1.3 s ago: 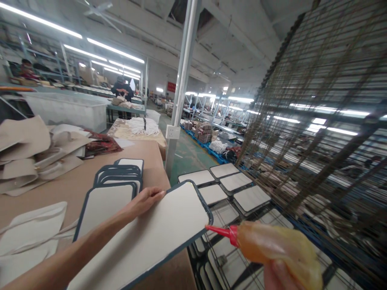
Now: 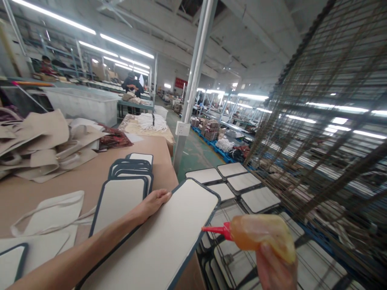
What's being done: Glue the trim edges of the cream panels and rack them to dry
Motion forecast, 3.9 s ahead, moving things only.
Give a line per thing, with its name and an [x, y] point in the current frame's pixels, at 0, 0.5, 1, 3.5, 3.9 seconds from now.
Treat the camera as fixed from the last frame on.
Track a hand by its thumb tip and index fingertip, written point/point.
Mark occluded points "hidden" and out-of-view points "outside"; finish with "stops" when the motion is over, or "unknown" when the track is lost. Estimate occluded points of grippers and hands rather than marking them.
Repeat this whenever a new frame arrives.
glue squeeze bottle with red nozzle: [257, 232] [254, 237] [255, 248] [276, 239] [269, 210]
cream panel with navy trim: [160, 240] [165, 237] [172, 232] [199, 197] [200, 206]
left hand: [177, 195]/[169, 201] [180, 187]/[174, 193] [184, 181]/[181, 186] [184, 169]/[185, 171] [190, 170]/[190, 177]
right hand: [259, 239]/[269, 226] [254, 243]/[266, 228] [257, 255]/[268, 236] [286, 240]/[293, 227] [271, 214]/[283, 203]

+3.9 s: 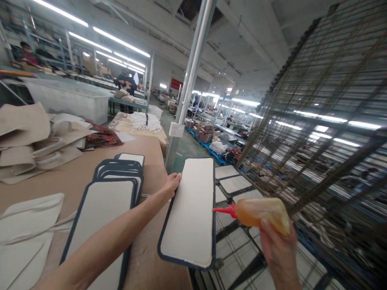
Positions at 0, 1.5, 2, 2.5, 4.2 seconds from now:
glue squeeze bottle with red nozzle: [259, 213] hidden hidden [338, 261] outside
cream panel with navy trim: [191, 209] [225, 209] [204, 214] [195, 235] [171, 227]
left hand: [183, 173]/[182, 180] [184, 219]/[184, 211] [210, 200]/[214, 193] [203, 210]/[207, 205] [198, 211]/[200, 209]

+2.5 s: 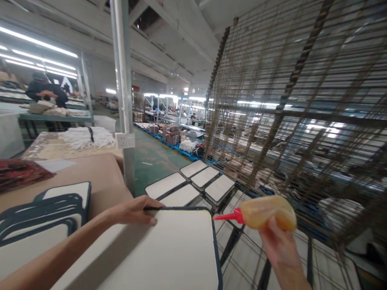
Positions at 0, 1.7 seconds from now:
glue squeeze bottle with red nozzle: [264, 213] [274, 246]
cream panel with navy trim: [148, 254] [113, 261]
left hand: [156, 221]/[162, 213] [147, 226]/[155, 221]
right hand: [270, 213]/[274, 201] [280, 247]/[267, 218]

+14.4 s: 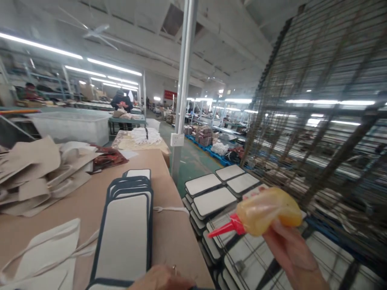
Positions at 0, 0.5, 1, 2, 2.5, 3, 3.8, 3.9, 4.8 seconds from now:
glue squeeze bottle with red nozzle: [265, 212] [297, 225] [321, 246] [264, 223] [278, 231] [288, 237] [283, 246] [284, 248] [297, 268]
cream panel with navy trim: hidden outside [169, 285] [145, 266] [140, 265] [140, 259] [140, 259] [139, 259] [149, 253]
right hand: [272, 212]/[270, 189] [317, 235]/[307, 191] [352, 260]/[313, 203] [272, 224]/[258, 191] [286, 235]/[277, 200] [296, 242]/[299, 211] [289, 251]/[282, 223] [290, 254]/[285, 222] [300, 272]/[296, 235]

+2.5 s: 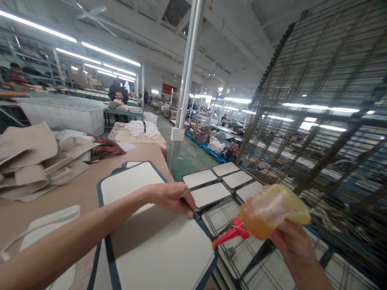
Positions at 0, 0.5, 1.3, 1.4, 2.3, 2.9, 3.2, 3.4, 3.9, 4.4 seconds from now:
glue squeeze bottle with red nozzle: [269, 213] [277, 218] [272, 225] [272, 227] [281, 244] [289, 244] [286, 233] [279, 225] [271, 216] [254, 216]
cream panel with navy trim: [151, 238] [150, 234] [148, 235] [147, 235] [155, 232] [167, 233] [181, 229] [184, 226] [182, 224] [169, 227]
left hand: [198, 221]/[195, 223] [190, 205]/[183, 209] [188, 201]/[180, 205] [188, 200]/[180, 205] [190, 197]/[181, 201] [190, 192]/[181, 198] [191, 195]/[181, 202] [190, 195]/[182, 201] [187, 194]/[181, 202] [178, 189]/[172, 196]
right hand: [276, 214]/[269, 189] [282, 221]/[287, 198] [277, 229]/[273, 208] [277, 230]/[274, 207] [284, 246]/[282, 220] [279, 252]/[289, 252] [279, 239]/[292, 229] [280, 228]/[291, 219] [274, 217]/[284, 209] [253, 217]/[260, 211]

